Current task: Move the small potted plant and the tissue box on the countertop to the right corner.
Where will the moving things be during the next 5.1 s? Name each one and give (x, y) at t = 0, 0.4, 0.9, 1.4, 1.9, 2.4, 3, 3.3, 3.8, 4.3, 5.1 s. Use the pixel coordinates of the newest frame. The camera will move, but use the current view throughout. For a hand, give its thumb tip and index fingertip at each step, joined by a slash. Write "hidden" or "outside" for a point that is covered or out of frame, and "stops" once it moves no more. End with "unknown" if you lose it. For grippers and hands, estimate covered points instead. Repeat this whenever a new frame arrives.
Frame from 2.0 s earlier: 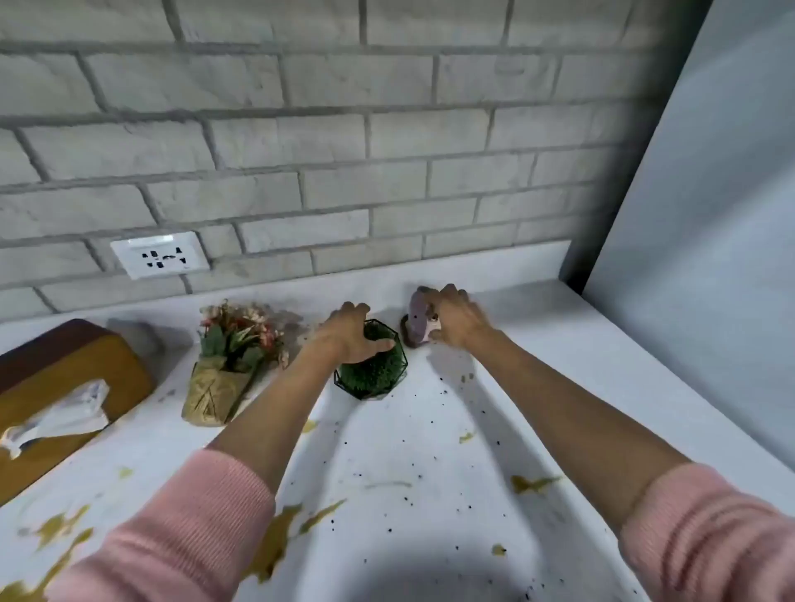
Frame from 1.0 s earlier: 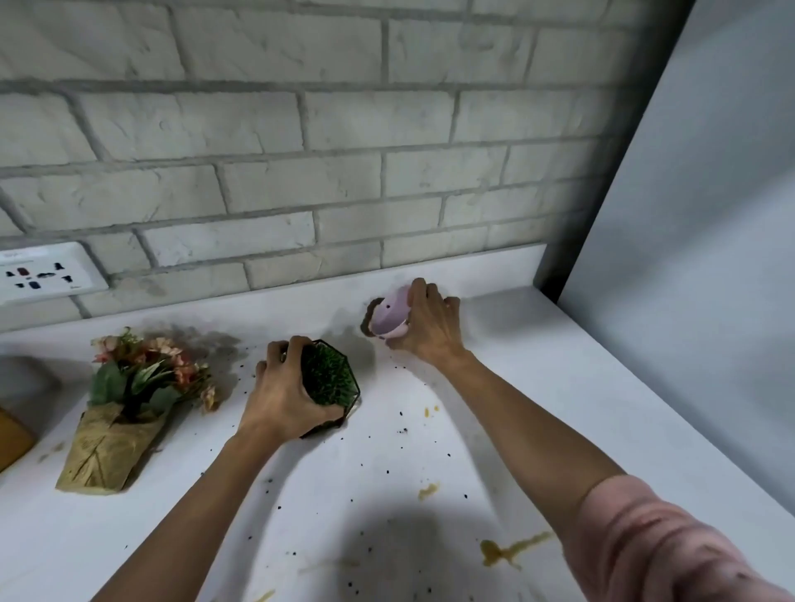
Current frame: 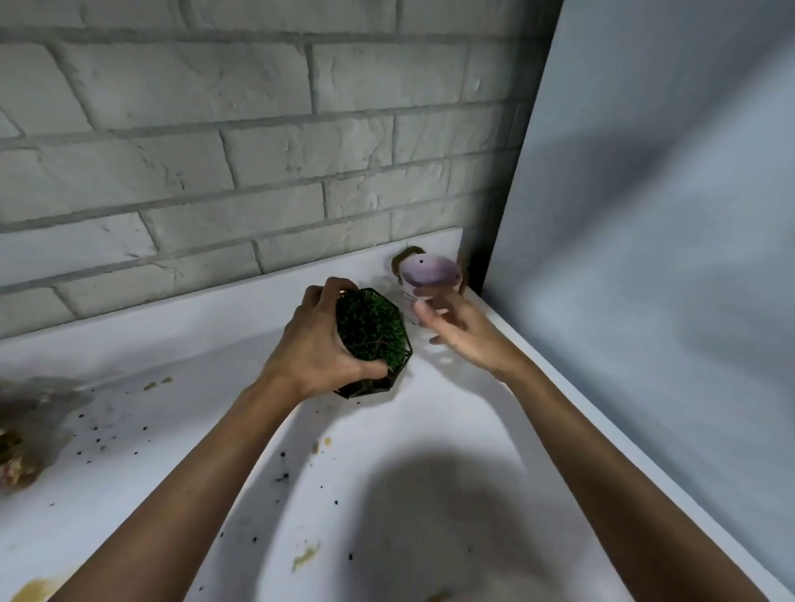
green plant in geometric wire pot: (369, 340) (465, 341) (499, 345) (503, 346) (495, 344) stops
flowers in burlap-wrapped pot: (15, 457) (15, 457) (15, 457) (15, 457) (15, 457) (26, 436) (138, 347) (404, 309) (615, 376) (585, 369) (610, 391)
left hand: (389, 369)/(361, 293) (491, 391)/(459, 294) (515, 377)/(484, 307) (498, 380)/(462, 301) (49, 452)/outside outside outside (339, 462)/(314, 389) (525, 467)/(498, 415) (514, 468)/(485, 434) (367, 441)/(352, 396)
right hand: (411, 307)/(411, 294) (488, 326)/(482, 303) (531, 329)/(520, 316) (540, 314)/(538, 300) (176, 363)/(187, 355) outside outside/(14, 426) (306, 433)/(360, 373) (574, 434)/(611, 406) (552, 399)/(572, 393) (488, 385)/(564, 373)

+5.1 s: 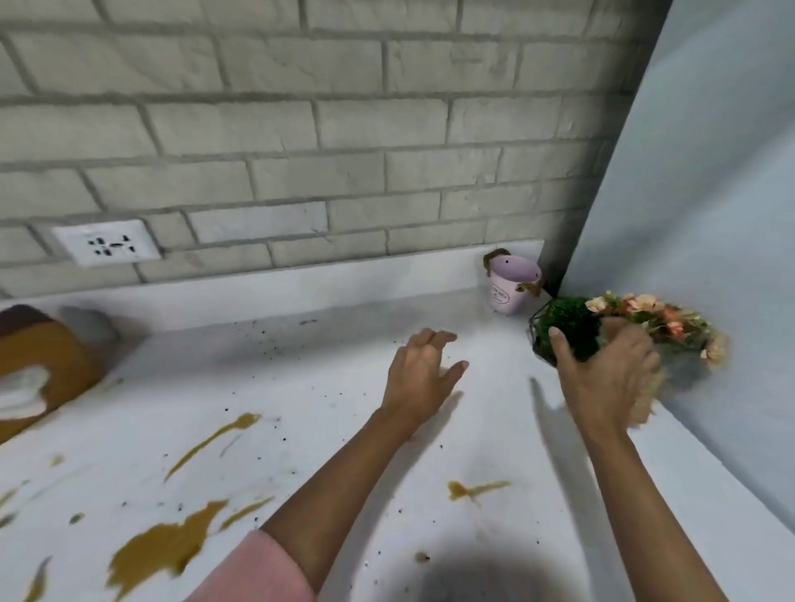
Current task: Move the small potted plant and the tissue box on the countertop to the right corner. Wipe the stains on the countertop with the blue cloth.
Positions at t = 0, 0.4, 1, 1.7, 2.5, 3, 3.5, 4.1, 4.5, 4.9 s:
brown tissue box with wooden lid: (40, 370) (40, 370) (3, 383) (43, 323) (653, 464) (762, 519) (754, 514) (740, 510) stops
left hand: (466, 357)/(456, 331) (65, 398)/(50, 387) outside outside (578, 414)/(556, 397) (701, 530)/(671, 454) (651, 491)/(630, 429) (293, 462)/(288, 423) outside outside
right hand: (556, 332)/(615, 332) (216, 345)/(241, 326) (19, 355)/(77, 339) (90, 280)/(105, 290) (790, 497)/(743, 490) outside outside (368, 424)/(387, 405) outside/(19, 567) outside

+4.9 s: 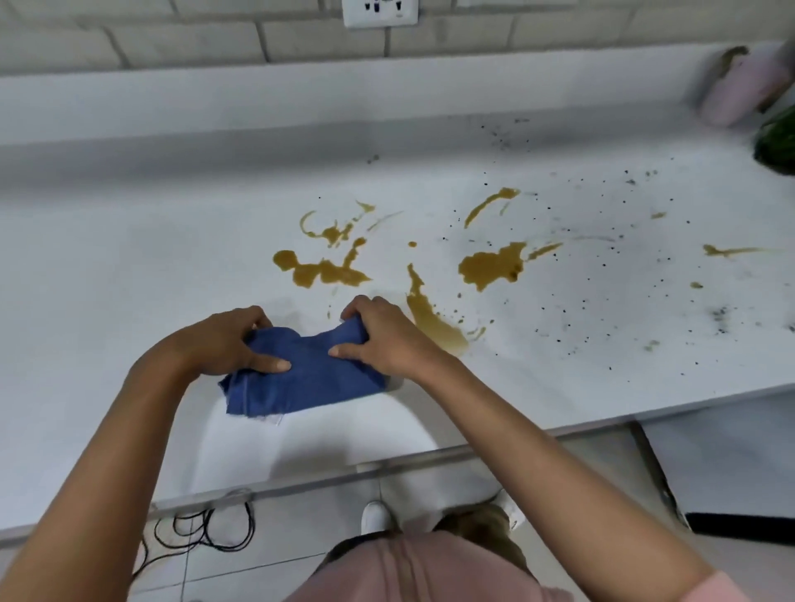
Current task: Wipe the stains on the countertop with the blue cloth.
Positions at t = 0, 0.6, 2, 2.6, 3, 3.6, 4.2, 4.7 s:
blue cloth: (304, 370) (499, 238) outside (791, 282) (794, 266) (741, 245) (710, 236) (709, 232)
left hand: (294, 367)/(275, 345) (503, 218)/(477, 224) (719, 228)/(703, 237) (715, 225)/(712, 230) (710, 225)/(715, 226) (640, 193)/(641, 184) (592, 173)/(578, 183) (594, 173)/(580, 177)
right hand: (332, 347)/(343, 318) (549, 226)/(552, 223) outside (772, 268)/(776, 242) (775, 247)/(786, 222) (723, 232)/(722, 208) (695, 230)/(690, 204) (693, 228)/(687, 201)

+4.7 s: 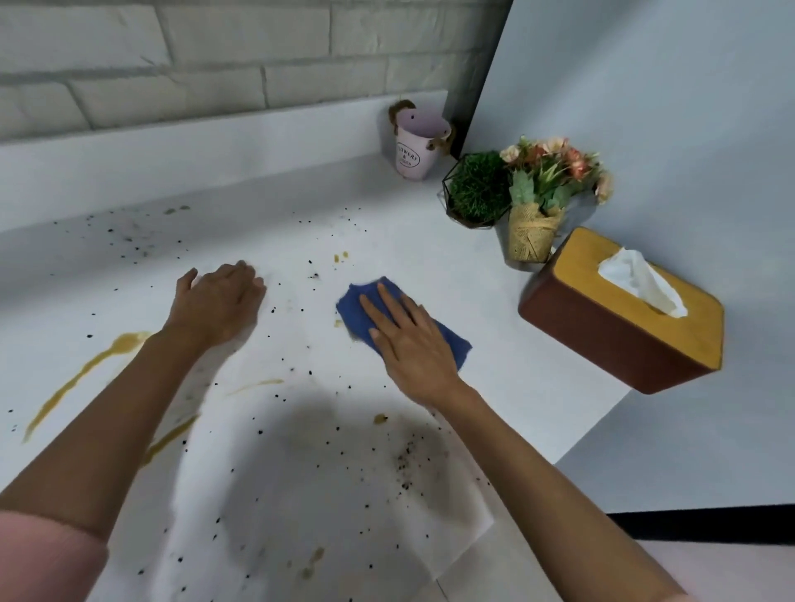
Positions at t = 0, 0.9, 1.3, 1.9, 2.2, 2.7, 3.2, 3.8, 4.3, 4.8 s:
blue cloth: (401, 325) (371, 265) (409, 259) (399, 222) (330, 237) (322, 201) (326, 210) (306, 221) (251, 248) (177, 250)
left hand: (256, 282)/(254, 282) (250, 283)/(255, 271) (248, 283)/(254, 268) (246, 283)/(251, 262) (246, 282)/(250, 262) (247, 281)/(253, 258) (24, 315)/(19, 285) (13, 331)/(16, 297) stops
right hand: (379, 330)/(369, 296) (349, 264)/(345, 234) (386, 256)/(382, 227) (383, 226)/(380, 190) (334, 246)/(300, 217) (321, 210)/(292, 175) (323, 216)/(295, 188) (306, 227)/(273, 197) (262, 257)/(212, 240) (187, 259)/(128, 243)

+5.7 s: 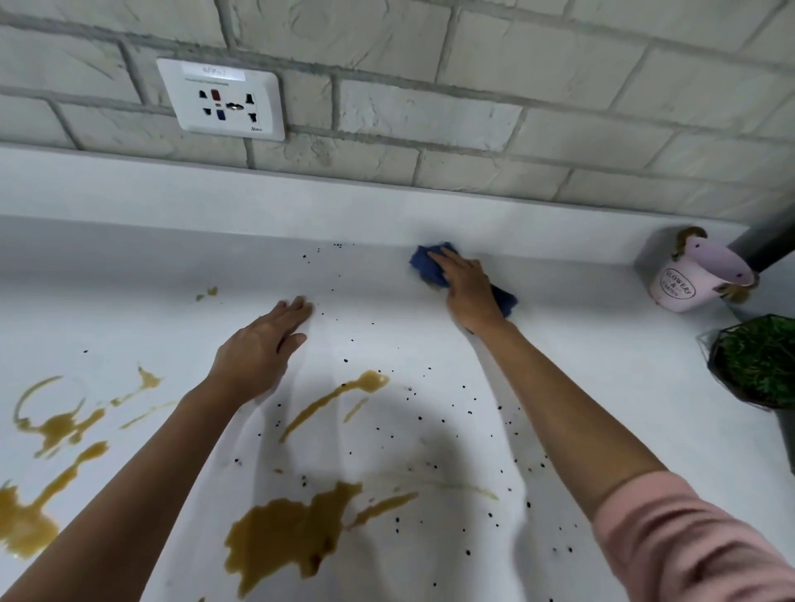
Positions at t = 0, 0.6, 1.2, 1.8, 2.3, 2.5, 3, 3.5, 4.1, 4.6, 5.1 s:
blue cloth: (460, 279) (372, 261) (367, 325) (328, 288) (427, 295) (410, 304) (438, 361) (584, 391) (390, 423) (657, 509) (393, 485)
left hand: (300, 328)/(310, 297) (276, 330)/(270, 299) (278, 334)/(272, 302) (275, 339)/(268, 308) (280, 346)/(267, 319) (280, 348)/(268, 322) (289, 345)/(296, 315) (297, 351)/(304, 321) (300, 350)/(305, 319) (299, 350)/(304, 324) (300, 351)/(305, 325)
right hand: (458, 287)/(433, 250) (365, 253)/(348, 234) (365, 314)/(335, 314) (327, 281)/(296, 277) (429, 286)/(406, 271) (394, 303)/(379, 284) (445, 355)/(419, 323) (573, 377)/(563, 346) (409, 408)/(393, 371) (617, 477)/(632, 440) (392, 486)/(369, 433)

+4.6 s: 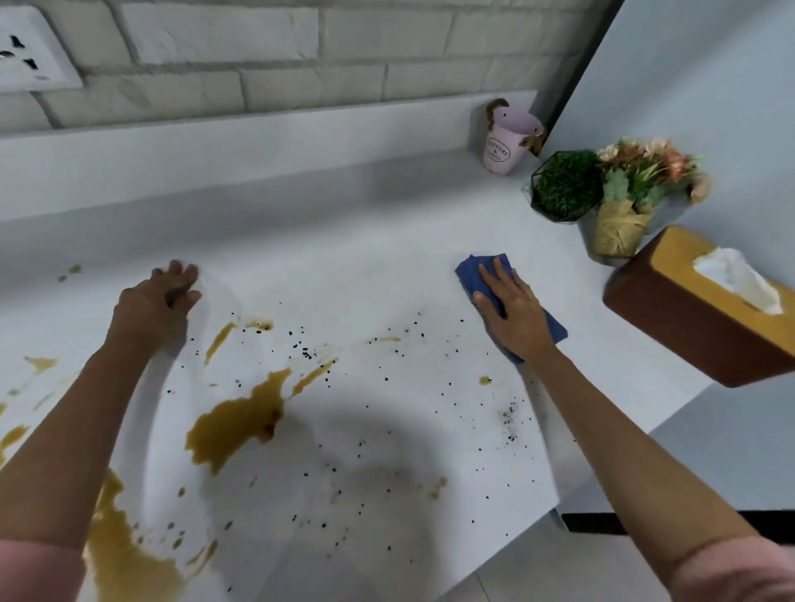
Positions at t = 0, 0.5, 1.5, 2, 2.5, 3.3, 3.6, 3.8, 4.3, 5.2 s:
blue cloth: (507, 305) (317, 362) (354, 301) (444, 305) (404, 328) (452, 287) (335, 329) (432, 296) (373, 321) (346, 293)
right hand: (478, 296)/(483, 268) (316, 362)/(282, 331) (353, 290)/(347, 256) (443, 292)/(429, 272) (391, 326)/(383, 286) (440, 286)/(443, 241) (334, 352)/(307, 293) (426, 299)/(416, 252) (379, 335)/(348, 286) (337, 313)/(318, 257)

